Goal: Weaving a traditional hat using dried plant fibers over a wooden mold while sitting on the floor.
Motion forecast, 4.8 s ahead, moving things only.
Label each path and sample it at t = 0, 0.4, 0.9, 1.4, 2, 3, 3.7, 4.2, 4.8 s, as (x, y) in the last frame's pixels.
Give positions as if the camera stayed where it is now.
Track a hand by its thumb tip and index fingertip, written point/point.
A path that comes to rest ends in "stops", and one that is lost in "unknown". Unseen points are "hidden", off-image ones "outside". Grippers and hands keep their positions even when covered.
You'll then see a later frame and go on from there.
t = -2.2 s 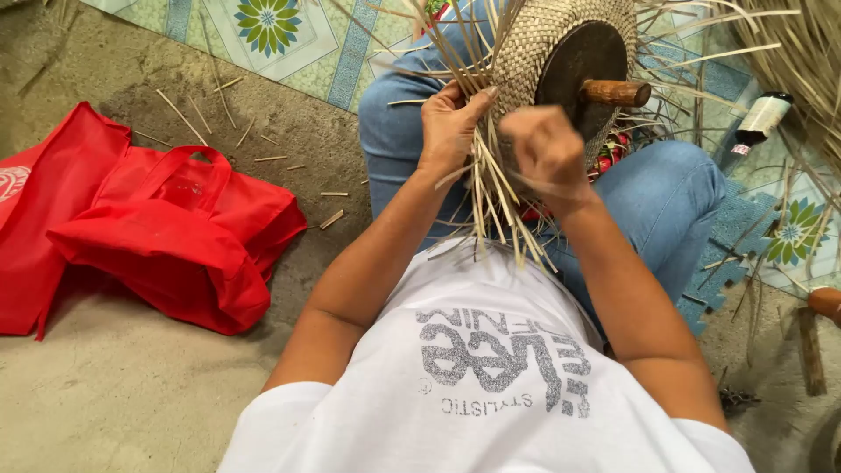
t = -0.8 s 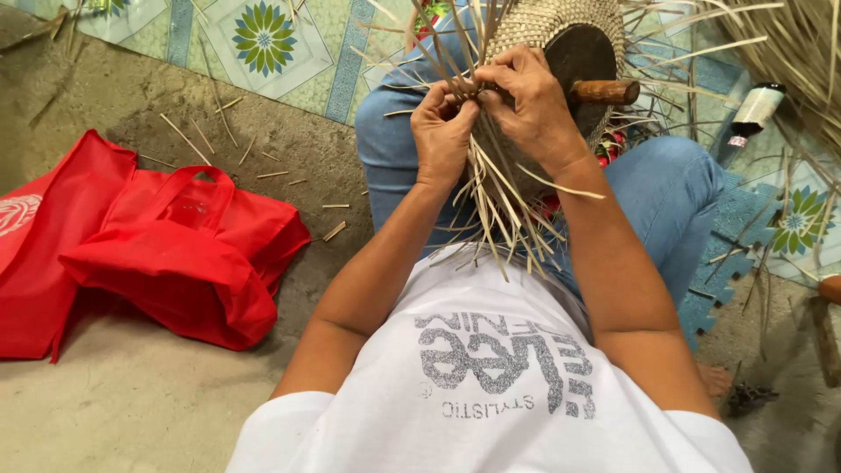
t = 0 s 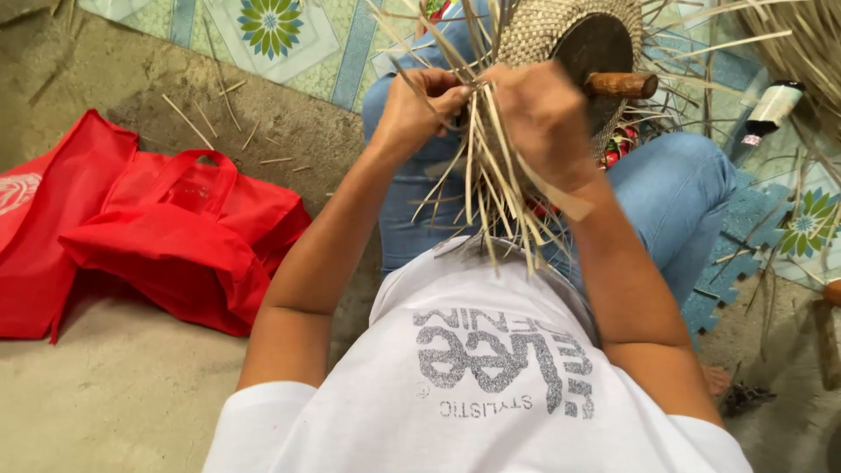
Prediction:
left hand: (467, 92)/(467, 94) (468, 85)/(470, 78) (456, 90)/(461, 85) (471, 92)/(471, 82) (471, 96)/(479, 96) (476, 89)/(481, 83) (476, 84)/(482, 89) (474, 81)/(478, 68) (477, 73)/(478, 77)
right hand: (496, 86)/(484, 77) (498, 87)/(482, 72) (464, 75)/(465, 65) (470, 74)/(470, 61) (475, 74)/(468, 68) (459, 62)/(462, 63) (481, 62)/(476, 63) (487, 65)/(486, 53) (479, 39)/(474, 39)

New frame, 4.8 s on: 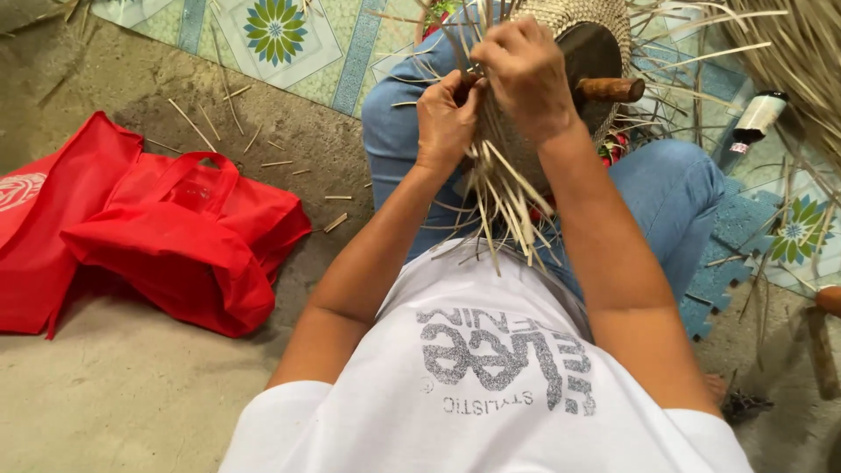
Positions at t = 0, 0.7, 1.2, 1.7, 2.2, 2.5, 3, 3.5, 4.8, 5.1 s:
woven fiber hat on wooden mold: (559, 76) (553, 75) (567, 78) (562, 90) (554, 73) (557, 77) (558, 89) (554, 81) (538, 80) (542, 73)
left hand: (478, 86)/(479, 90) (487, 84)/(487, 89) (498, 135)/(489, 111) (485, 125)/(481, 117) (477, 114)/(470, 97) (485, 113)/(484, 92) (477, 115)/(473, 117) (459, 125)/(463, 124) (458, 115)/(469, 111) (455, 111)/(467, 111)
right hand: (483, 54)/(478, 53) (527, 140)/(519, 130) (596, 87)/(602, 87) (583, 106)/(609, 92) (491, 103)/(480, 85) (487, 101)/(489, 88) (434, 184)/(420, 177) (519, 117)/(508, 86) (461, 102)/(455, 90) (476, 118)/(463, 109)

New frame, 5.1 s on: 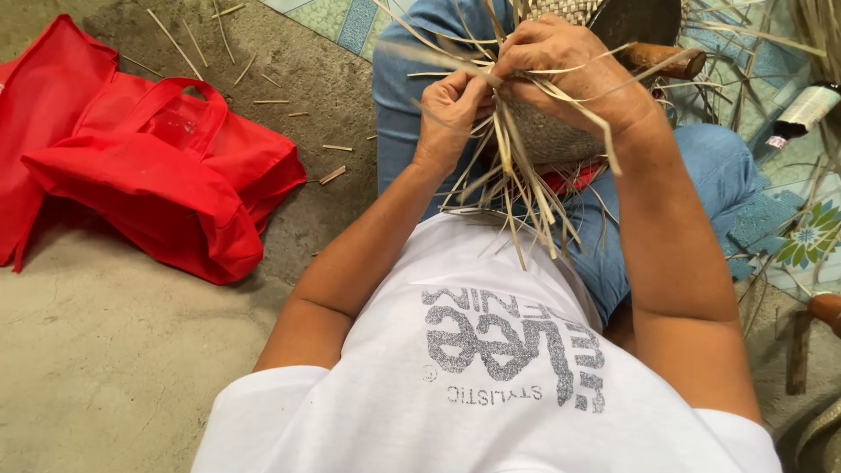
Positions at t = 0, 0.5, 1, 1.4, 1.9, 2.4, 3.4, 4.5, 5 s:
woven fiber hat on wooden mold: (591, 50) (594, 57) (596, 55) (595, 52) (595, 57) (600, 61) (599, 62) (607, 65) (617, 58)
left hand: (487, 80)/(500, 83) (501, 82)/(501, 70) (512, 83)/(513, 78) (496, 66)/(511, 83) (504, 72)/(507, 61) (507, 86)/(510, 70) (511, 80)/(511, 72) (521, 70)/(521, 61) (516, 76)/(520, 82)
right hand: (511, 90)/(499, 79) (504, 63)/(501, 45) (501, 48)/(498, 40) (522, 99)/(517, 86) (506, 41)/(508, 24) (513, 70)/(511, 49) (508, 38)/(513, 33) unknown

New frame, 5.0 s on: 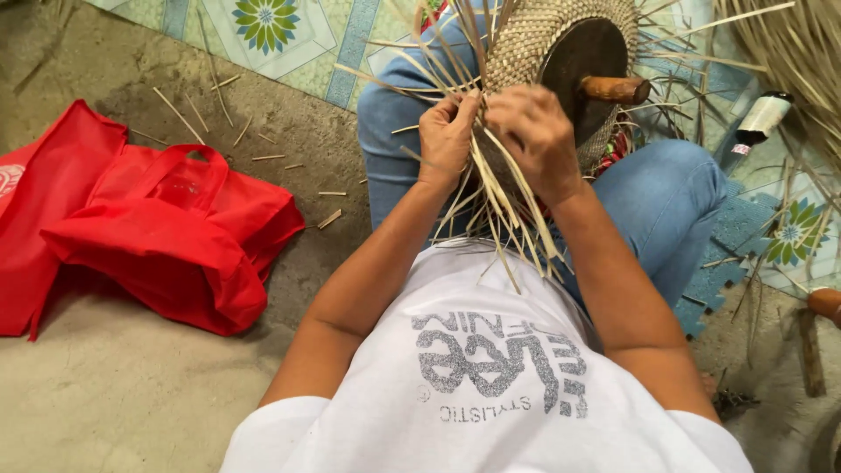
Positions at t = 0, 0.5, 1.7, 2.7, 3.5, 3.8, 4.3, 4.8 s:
left hand: (475, 98)/(480, 102) (480, 95)/(467, 87) (468, 115)/(466, 113) (468, 112)/(468, 104) (467, 109)/(469, 105) (465, 111)/(465, 103) (474, 107)/(475, 100) (481, 97)/(486, 103)
right hand: (487, 121)/(487, 117) (534, 155)/(518, 149) (498, 129)/(486, 121) (466, 97)/(464, 83) (453, 73)/(448, 70) (474, 97)/(471, 93) (461, 71)/(459, 62) (493, 85)/(478, 85)

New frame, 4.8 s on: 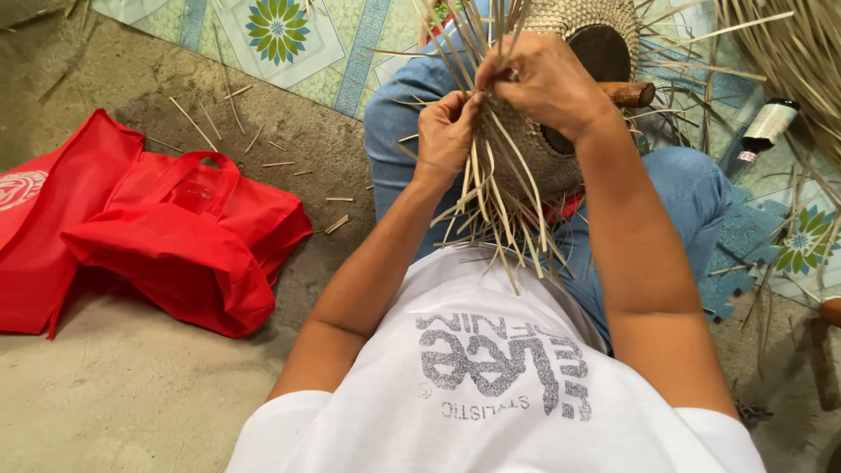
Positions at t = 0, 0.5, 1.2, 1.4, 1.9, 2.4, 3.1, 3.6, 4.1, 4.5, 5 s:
left hand: (481, 101)/(486, 107) (479, 100)/(482, 97) (478, 109)/(480, 96) (479, 104)/(481, 99) (483, 104)/(471, 98) (487, 106)/(472, 84) (463, 114)/(467, 114) (458, 125)/(470, 119) (465, 117)/(471, 109) (462, 109)/(469, 112) (467, 115)/(468, 102)
right hand: (492, 89)/(477, 89) (487, 101)/(487, 97) (483, 86)/(487, 78) (487, 102)/(488, 92) (516, 159)/(504, 160) (483, 96)/(483, 88) (530, 99)/(518, 78) (465, 109)/(473, 102) (463, 100)/(459, 88) (478, 126)/(469, 118) (463, 92)/(470, 88)

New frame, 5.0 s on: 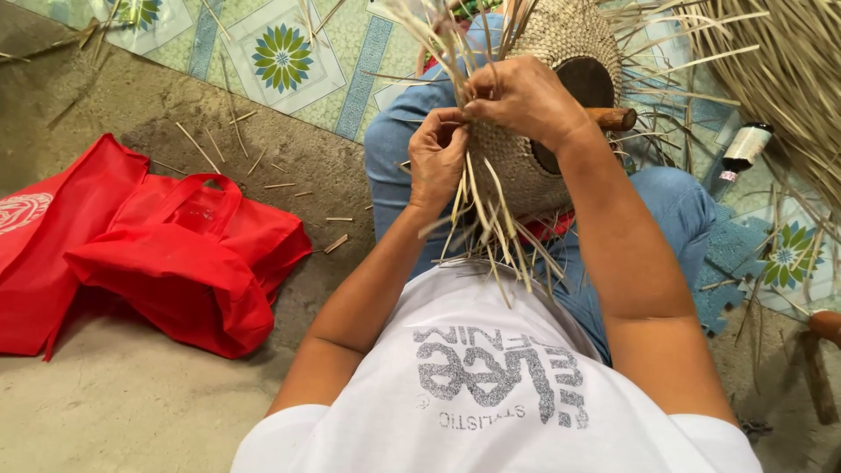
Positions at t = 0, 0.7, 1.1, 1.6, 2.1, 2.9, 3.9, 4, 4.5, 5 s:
woven fiber hat on wooden mold: (547, 105) (551, 105) (549, 102) (553, 105) (561, 105) (554, 102) (593, 109) (602, 115) (597, 120) (605, 126)
short dried fiber strip: (698, 322) (698, 322) (698, 322) (698, 322) (698, 322) (698, 322) (698, 322) (703, 323) (733, 333) (769, 345)
left hand: (466, 131)/(468, 119) (473, 124)/(476, 122) (471, 115)/(477, 118) (473, 121)/(478, 107) (486, 118)/(485, 128) (477, 113)/(478, 113) (541, 152)/(520, 134) (550, 161)/(529, 141) (547, 167)/(530, 148) (547, 170)/(540, 154)
right hand: (462, 109)/(469, 105) (462, 100)/(461, 91) (494, 125)/(485, 120) (477, 108)/(475, 98) (474, 71)/(479, 78) (493, 173)/(489, 169) (729, 322)/(737, 320) (709, 317)/(719, 316) (688, 313)/(692, 316) (799, 344)/(810, 349)

